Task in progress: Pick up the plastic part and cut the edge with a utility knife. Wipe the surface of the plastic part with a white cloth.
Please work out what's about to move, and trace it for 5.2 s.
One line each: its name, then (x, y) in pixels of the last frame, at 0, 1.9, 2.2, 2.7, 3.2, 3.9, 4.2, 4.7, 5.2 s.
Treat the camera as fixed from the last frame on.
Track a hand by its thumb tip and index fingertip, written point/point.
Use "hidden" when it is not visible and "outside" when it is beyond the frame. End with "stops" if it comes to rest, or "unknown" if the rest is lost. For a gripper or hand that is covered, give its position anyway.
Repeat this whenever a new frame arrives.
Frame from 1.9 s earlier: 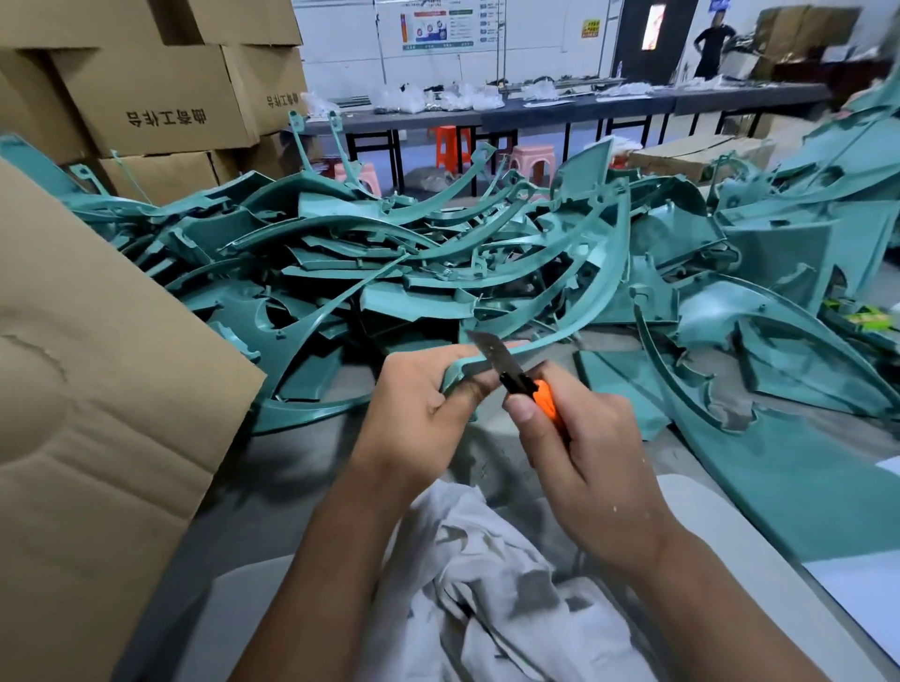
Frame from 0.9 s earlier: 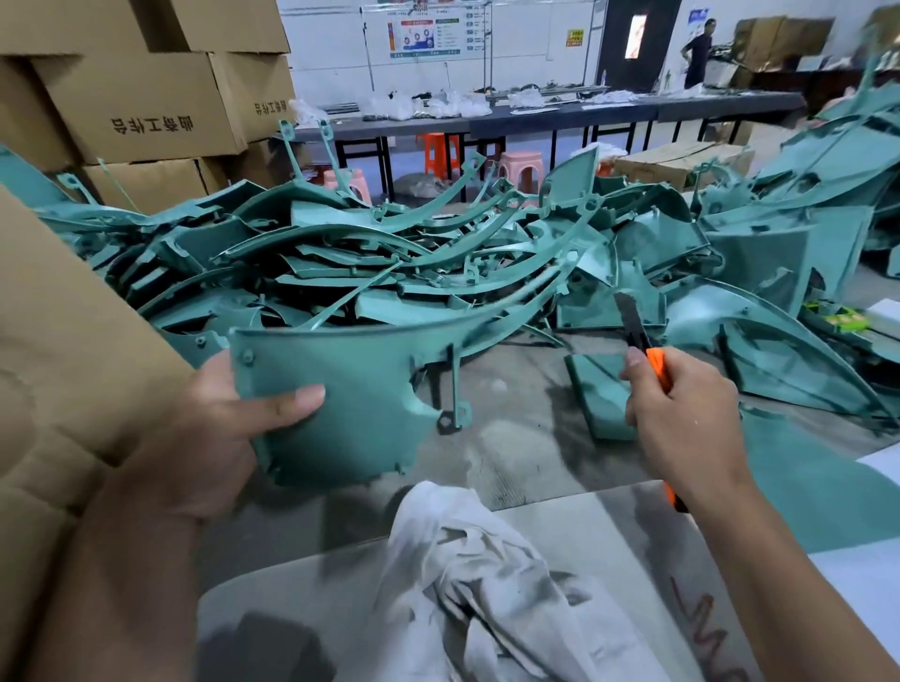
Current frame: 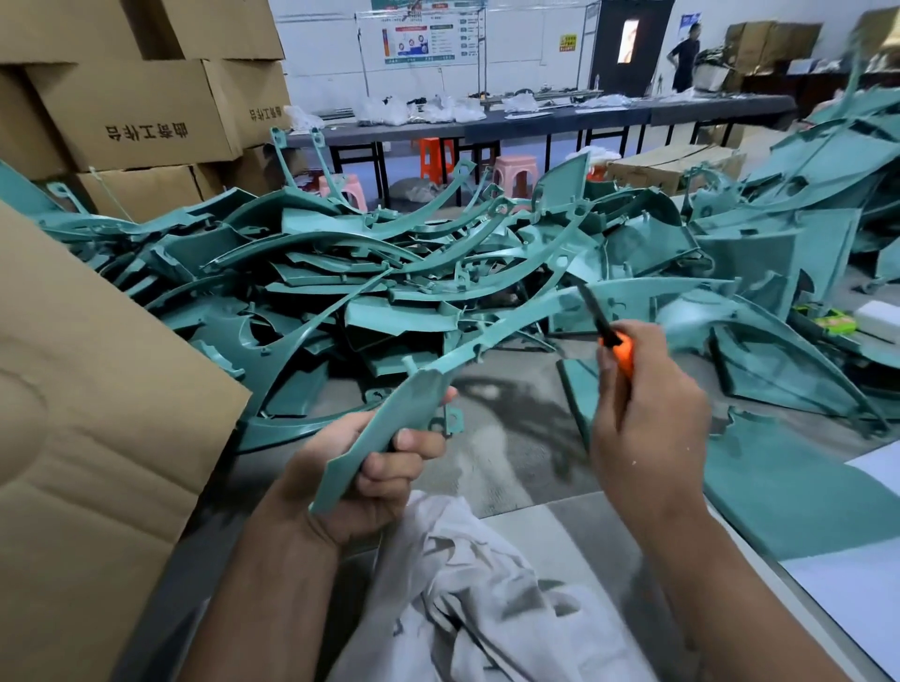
teal curved plastic part: hidden hidden hidden hidden (355, 352) (322, 342) (326, 340) (458, 398) (478, 411)
orange utility knife: (623, 354) (640, 351) (638, 351) (581, 407) (536, 451) (521, 481) stops
white cloth: (478, 598) (478, 598) (478, 598) (478, 598) (478, 598) (412, 663) (436, 637) (555, 429) (538, 458)
right hand: (614, 342)/(605, 345) (613, 346)/(621, 339) (612, 347)/(625, 339) unknown

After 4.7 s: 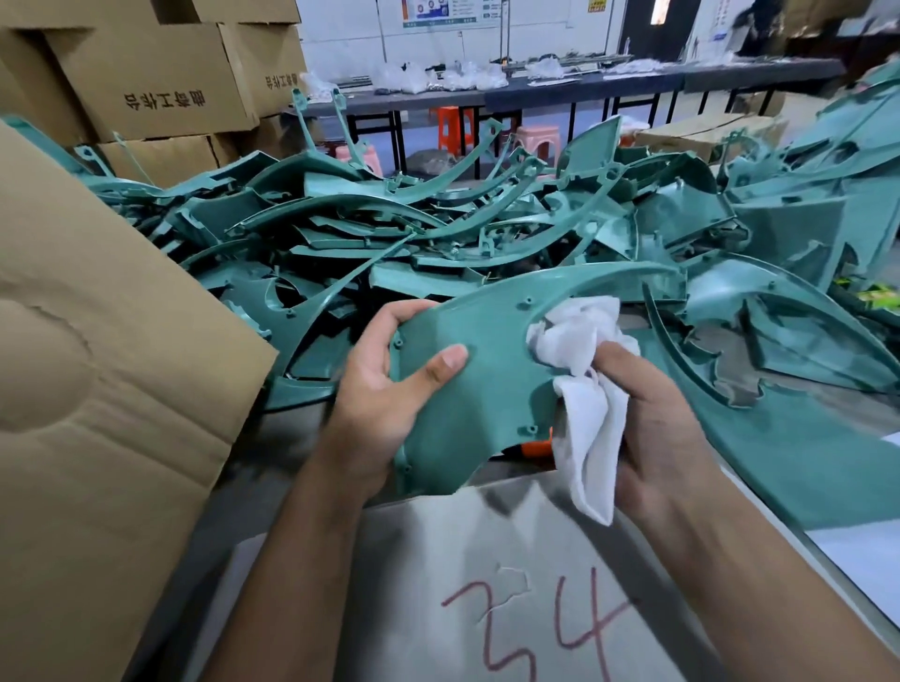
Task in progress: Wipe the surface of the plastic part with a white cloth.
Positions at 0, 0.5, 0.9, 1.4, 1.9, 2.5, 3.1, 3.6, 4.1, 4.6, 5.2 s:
teal curved plastic part: (485, 359) (505, 372) (463, 361) (499, 377) (482, 389) (492, 390) (423, 345) (398, 398) (379, 409) (406, 398) (418, 286)
white cloth: (586, 387) (569, 414) (558, 411) (590, 373) (559, 423) (629, 354) (649, 343) (564, 365) (537, 386) (556, 380) (566, 371)
left hand: (462, 350)/(445, 316) (493, 339)/(486, 343) (416, 329)/(450, 381) (435, 344)/(457, 396) (433, 351)/(443, 390) (443, 356)/(455, 395) (388, 369)/(396, 406) (342, 328)/(335, 386) (333, 330)/(328, 386) (355, 316)/(346, 371) (416, 314)/(421, 308)
right hand: (580, 334)/(540, 321) (545, 328)/(564, 388) (533, 361)/(563, 417) (567, 327)/(578, 346) (506, 388)/(515, 383) (617, 319)/(618, 322) (657, 304)/(650, 319) (538, 378)/(550, 400) (518, 383)/(542, 434) (525, 370)/(524, 407) (554, 337)/(590, 400)

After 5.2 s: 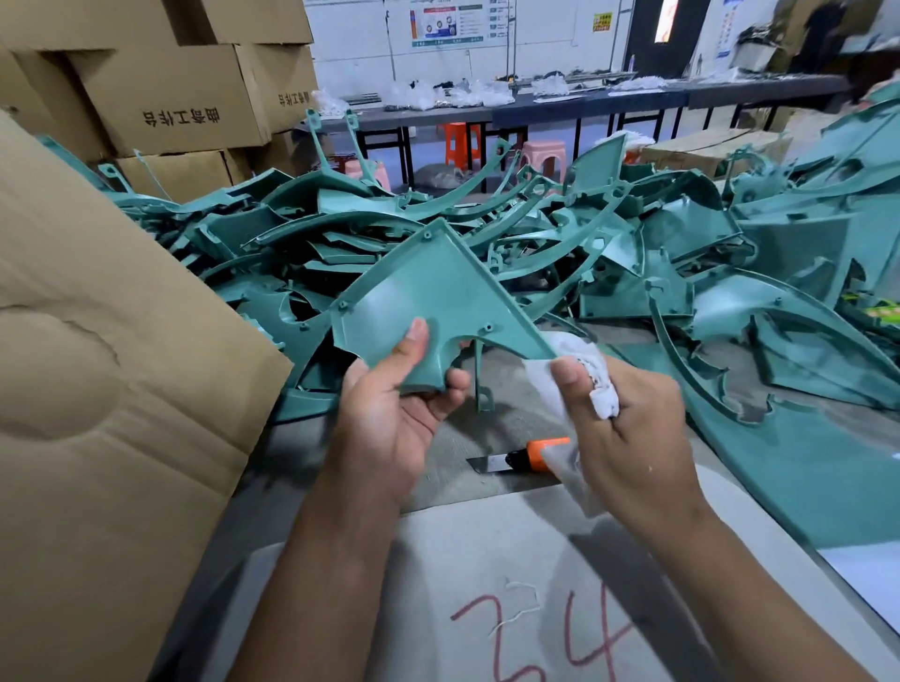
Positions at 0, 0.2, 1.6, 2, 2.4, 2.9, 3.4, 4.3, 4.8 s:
teal curved plastic part: (429, 302) (411, 300) (469, 330) (459, 305) (507, 304) (650, 291) (584, 318) (536, 296) (523, 330)
white cloth: (574, 387) (565, 394) (587, 376) (565, 368) (622, 354) (650, 397) (625, 403) (612, 389) (580, 424)
left hand: (427, 329)/(431, 323) (412, 330)/(412, 324) (455, 338)/(439, 332) (480, 325)/(457, 296) (598, 378)/(565, 360) (584, 419)/(548, 464) (570, 413)/(515, 431) (522, 355)/(483, 387) (479, 373)/(438, 397)
right hand: (562, 353)/(597, 416) (570, 348)/(585, 420) (593, 336)/(582, 334) (579, 337)/(546, 368) (586, 338)/(588, 376) (655, 340)/(644, 342) (637, 352)/(644, 362) (622, 332)/(618, 335) (570, 353)/(563, 338)

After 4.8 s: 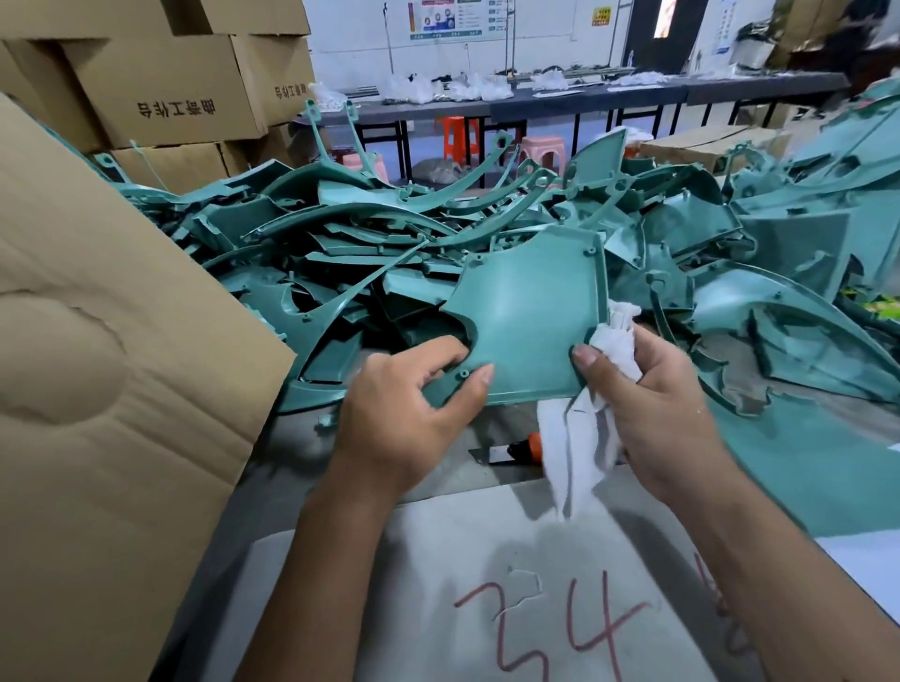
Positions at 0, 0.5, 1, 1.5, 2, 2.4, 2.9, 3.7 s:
teal curved plastic part: (527, 321) (529, 315) (545, 268) (519, 325) (552, 360) (584, 322) (513, 345) (522, 433)
white cloth: (584, 415) (623, 381) (560, 435) (627, 349) (637, 400) (624, 398) (578, 400) (590, 395)
left hand: (484, 363)/(442, 387) (490, 365)/(453, 378) (517, 353)/(491, 374) (485, 381)/(449, 397) (546, 435)/(499, 400) (443, 336)/(398, 291) (487, 364)/(439, 305) (488, 364)/(411, 278)
right hand: (574, 344)/(567, 330) (695, 302)/(649, 358) (540, 364)/(524, 369) (671, 299)/(633, 299) (624, 315)/(630, 376) (662, 323)/(642, 369) (575, 362)/(573, 340) (553, 359)/(554, 377)

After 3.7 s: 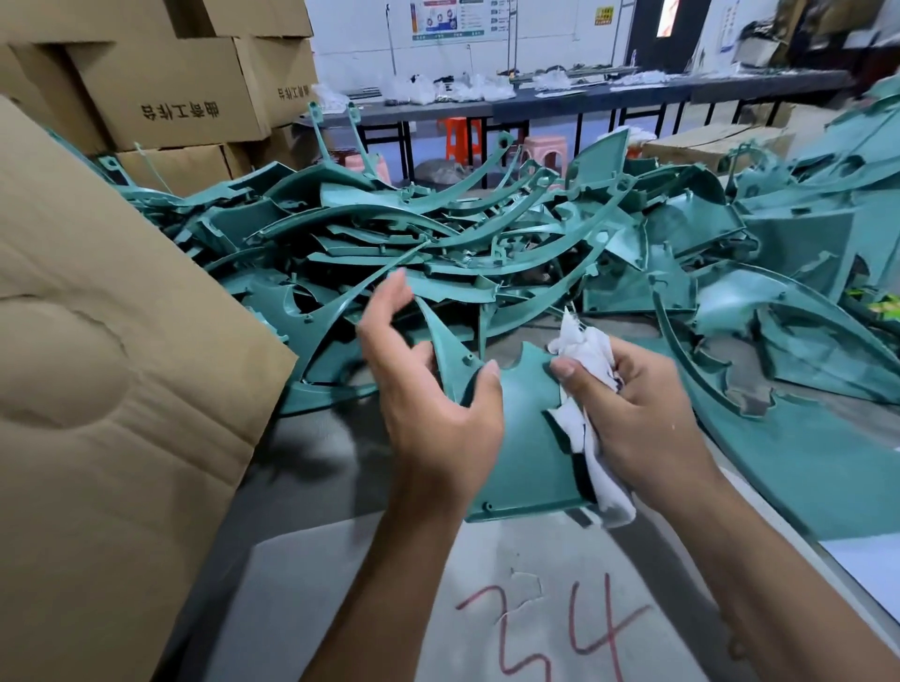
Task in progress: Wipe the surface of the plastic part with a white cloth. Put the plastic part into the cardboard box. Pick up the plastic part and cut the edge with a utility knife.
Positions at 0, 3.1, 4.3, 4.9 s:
white cloth: (588, 401) (568, 622) stops
teal curved plastic part: hidden hidden (498, 421) (501, 458)
right hand: (555, 362)/(555, 379) outside (539, 424)/(547, 356) (539, 422)/(591, 289)

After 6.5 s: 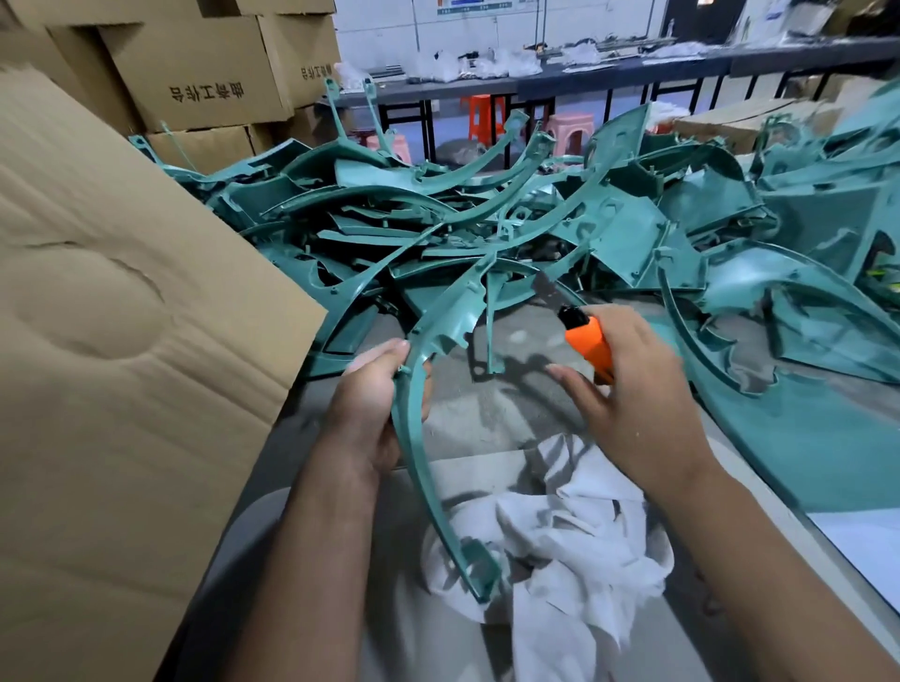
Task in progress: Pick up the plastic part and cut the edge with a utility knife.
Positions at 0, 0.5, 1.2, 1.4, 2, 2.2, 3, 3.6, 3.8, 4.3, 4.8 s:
orange utility knife: (589, 342) (557, 349) (529, 368) (548, 353) (524, 367) (532, 361) (527, 374) (531, 373) (539, 374) (581, 346) (569, 356)
teal curved plastic part: (443, 323) (470, 343) (479, 328) (478, 333) (487, 326) (501, 323) (498, 327) (500, 342) (501, 347) (502, 360) (491, 364)
left hand: (409, 345)/(425, 351) (442, 353)/(467, 333) (450, 368)/(449, 371) (453, 370)/(454, 371) (450, 385)/(444, 380) (457, 393)/(451, 386) (457, 400)/(448, 389) unknown
right hand: (550, 363)/(572, 332) (547, 346)/(537, 356) (517, 365)/(519, 374) (535, 343)/(536, 354) (507, 362)/(511, 368) (518, 354)/(519, 352) (508, 378)/(506, 364) (513, 376)/(508, 361) (525, 375)/(515, 364) (554, 342)/(567, 340) (546, 352)/(552, 350)

